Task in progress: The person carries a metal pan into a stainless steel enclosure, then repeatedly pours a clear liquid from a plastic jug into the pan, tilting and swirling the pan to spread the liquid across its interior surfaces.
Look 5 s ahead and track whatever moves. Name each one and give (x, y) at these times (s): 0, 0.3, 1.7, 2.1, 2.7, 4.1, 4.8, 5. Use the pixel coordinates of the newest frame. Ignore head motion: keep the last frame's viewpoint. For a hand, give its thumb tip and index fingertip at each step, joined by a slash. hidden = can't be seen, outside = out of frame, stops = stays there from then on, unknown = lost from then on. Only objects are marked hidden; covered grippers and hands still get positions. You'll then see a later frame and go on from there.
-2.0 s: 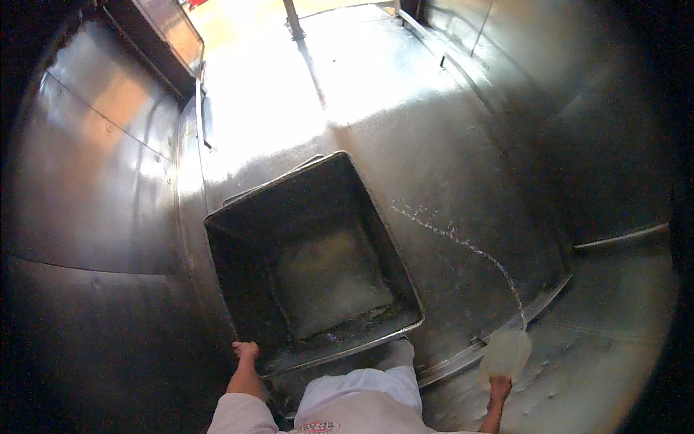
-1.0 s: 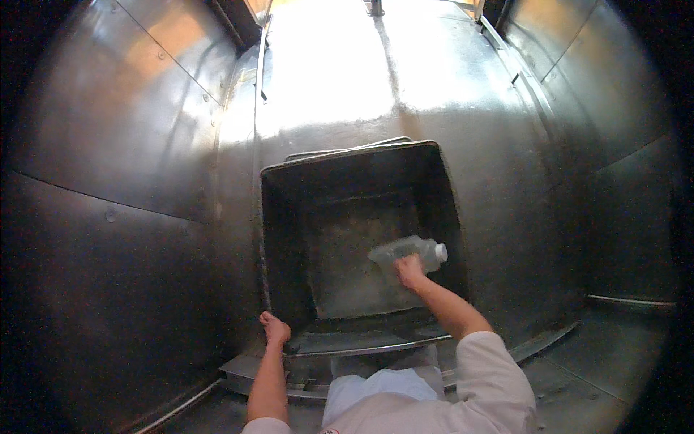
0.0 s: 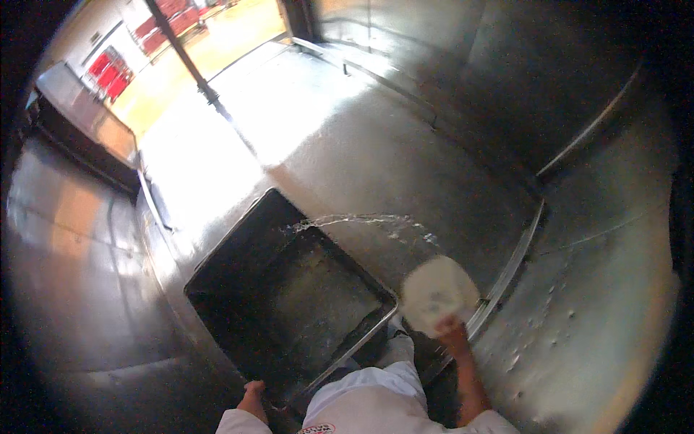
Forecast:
large square metal tub: (291, 295) (291, 304) (288, 299) (285, 303) (284, 299) (279, 305) (289, 303) (285, 303)
translucent cut-open plastic jug: (439, 296) (498, 337) (300, 330) (348, 188) (311, 279) (473, 360) (353, 189) (290, 298)
left hand: (266, 388)/(265, 388) (267, 391)/(264, 391) (255, 384)/(242, 384) (250, 388)/(239, 391) (254, 386)/(241, 383) (250, 387)/(239, 385) (260, 384)/(239, 389) (263, 386)/(241, 390)
right hand: (436, 332)/(438, 325) (494, 344)/(498, 340) (312, 343)/(311, 337) (364, 192)/(362, 190) (313, 291)/(314, 287) (464, 378)/(471, 371) (356, 200)/(358, 195) (307, 305)/(308, 300)

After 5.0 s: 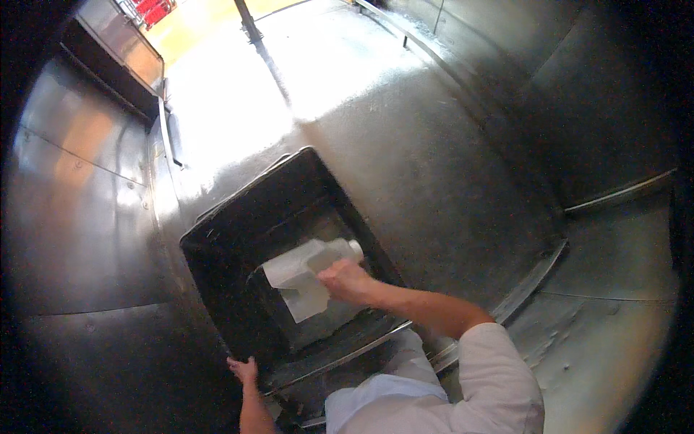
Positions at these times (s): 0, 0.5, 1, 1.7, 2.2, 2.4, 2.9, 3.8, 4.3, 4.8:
large square metal tub: (295, 271) (297, 271) (300, 271) (292, 276) (300, 273) (298, 273) (304, 261) (305, 281) (298, 280) (304, 268)
translucent cut-open plastic jug: (311, 276) (319, 297) (410, 277) (467, 284) (359, 206) (349, 289) (302, 301) (501, 327) (377, 128) (360, 275)
right hand: (329, 288)/(333, 283) (328, 306)/(329, 298) (409, 315)/(410, 305) (472, 276)/(472, 273) (389, 220)/(390, 219) (357, 302)/(356, 298) (319, 320)/(317, 306) (497, 334)/(501, 326) (382, 131)/(389, 134) (355, 288)/(357, 286)

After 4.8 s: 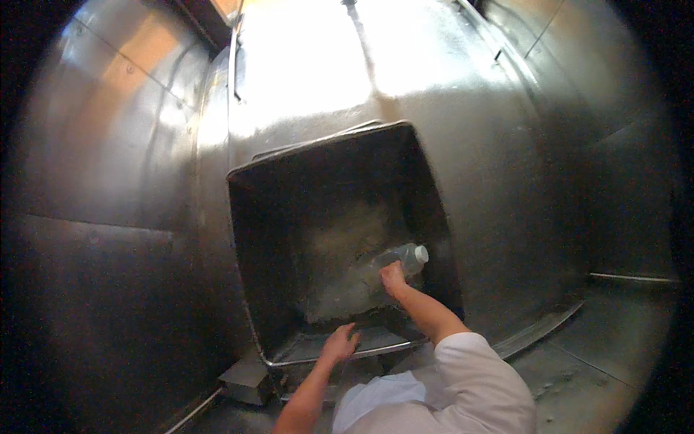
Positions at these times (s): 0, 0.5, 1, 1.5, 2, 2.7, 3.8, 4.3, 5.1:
large square metal tub: (343, 244) (332, 266) (345, 255) (357, 230) (338, 251) (323, 281) (292, 229) (273, 197) (264, 214)
translucent cut-open plastic jug: (393, 267) (354, 270) (540, 335) (479, 164) (378, 265) (365, 286) (427, 120) (371, 213) (344, 237)
left hand: (357, 336)/(351, 324) (341, 345)/(336, 341) (334, 363)/(341, 347) (331, 361)/(339, 346) (329, 366)/(338, 355) (338, 362)/(344, 355) (327, 313)/(333, 307) (320, 304)/(326, 297) (287, 291)/(283, 287)
right hand: (383, 279)/(385, 277) (365, 303)/(365, 289) (526, 364)/(534, 353) (479, 154)/(484, 158) (391, 276)/(389, 273) (379, 313)/(376, 298) (444, 143)/(455, 131) (367, 221)/(367, 218) (364, 263)/(364, 244)

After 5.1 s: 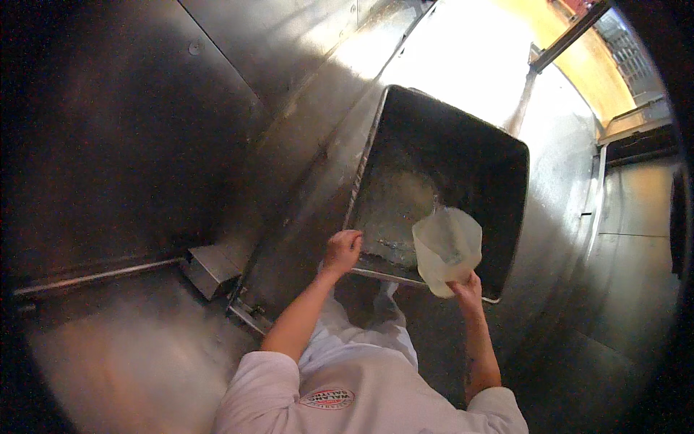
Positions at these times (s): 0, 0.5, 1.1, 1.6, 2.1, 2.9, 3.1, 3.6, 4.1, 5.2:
large square metal tub: (436, 193) (436, 194) (434, 178) (469, 159) (471, 167) (471, 176) (473, 175) (498, 221) (512, 231) (504, 209)
translucent cut-open plastic jug: (447, 250) (380, 149) (448, 207) (451, 236) (459, 185) (464, 242) (419, 238) (475, 221) (428, 379) (537, 281)
left hand: (362, 242)/(359, 235) (262, 281)/(263, 281) (382, 192)/(372, 169) (377, 184)/(379, 156) (373, 185)/(378, 161) (373, 206)/(363, 185) (371, 200)/(363, 180) (383, 192)/(382, 173) (471, 272)/(485, 253) (471, 248)/(473, 241)
right hand: (447, 278)/(452, 264) (408, 129)/(401, 141) (452, 224)/(456, 219) (442, 240)/(444, 234) (463, 192)/(466, 191) (455, 245)/(456, 243) (422, 243)/(425, 241) (458, 256)/(465, 243) (401, 387)/(410, 388) (521, 297)/(524, 301)

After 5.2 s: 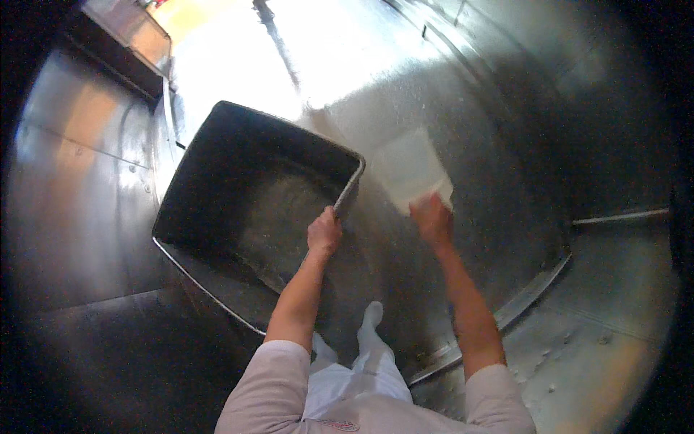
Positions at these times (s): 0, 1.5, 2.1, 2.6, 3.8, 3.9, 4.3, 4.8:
large square metal tub: (258, 213) (260, 224) (322, 329) (300, 375) (231, 253) (214, 221) (41, 230) (36, 172)
translucent cut-open plastic jug: (413, 171) (314, 225) (351, 263) (321, 389) (539, 124) (566, 88) (165, 293) (136, 122)
left hand: (336, 226)/(332, 219) (227, 284)/(228, 282) (293, 367)/(293, 364) (274, 398)/(274, 393) (280, 411)/(275, 408) (264, 410)/(259, 406) (177, 407)/(179, 401) (88, 351)/(94, 350)
right hand: (415, 206)/(427, 201) (318, 245)/(331, 235) (363, 272)/(360, 263) (331, 393)/(325, 383) (546, 120)/(542, 123) (571, 74)/(565, 75) (258, 324)/(245, 293) (141, 145)/(145, 135)

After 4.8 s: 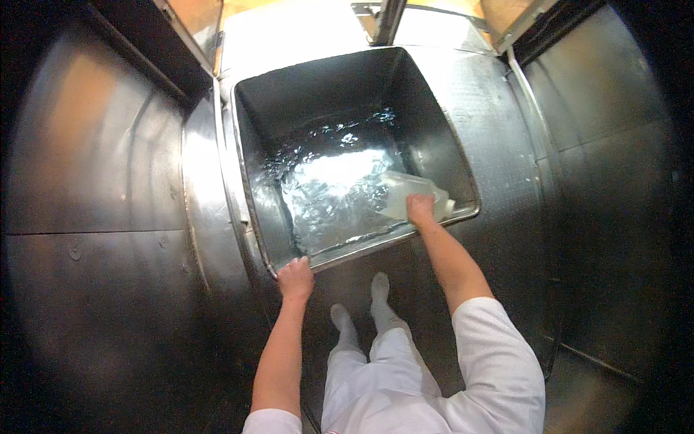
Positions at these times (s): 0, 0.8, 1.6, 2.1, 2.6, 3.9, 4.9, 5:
large square metal tub: (347, 161) (404, 111) (409, 71) (383, 69) (364, 81) (491, 198) (448, 93) (431, 88)
translucent cut-open plastic jug: (414, 197) (460, 144) (546, 154) (396, 108) (365, 147) (458, 416) (418, 156) (418, 156)
left hand: (306, 268)/(307, 271) (366, 224)/(364, 224) (386, 158)/(381, 155) (355, 149)/(352, 144) (325, 149)/(327, 144) (446, 271)/(434, 265) (381, 177)/(378, 175) (358, 176)/(356, 173)
right hand: (414, 210)/(414, 206) (500, 164)/(498, 159) (558, 140)/(558, 144) (438, 76)/(438, 73) (372, 126)/(372, 125) (485, 417)/(481, 413) (490, 184)/(488, 158) (477, 190)/(477, 176)

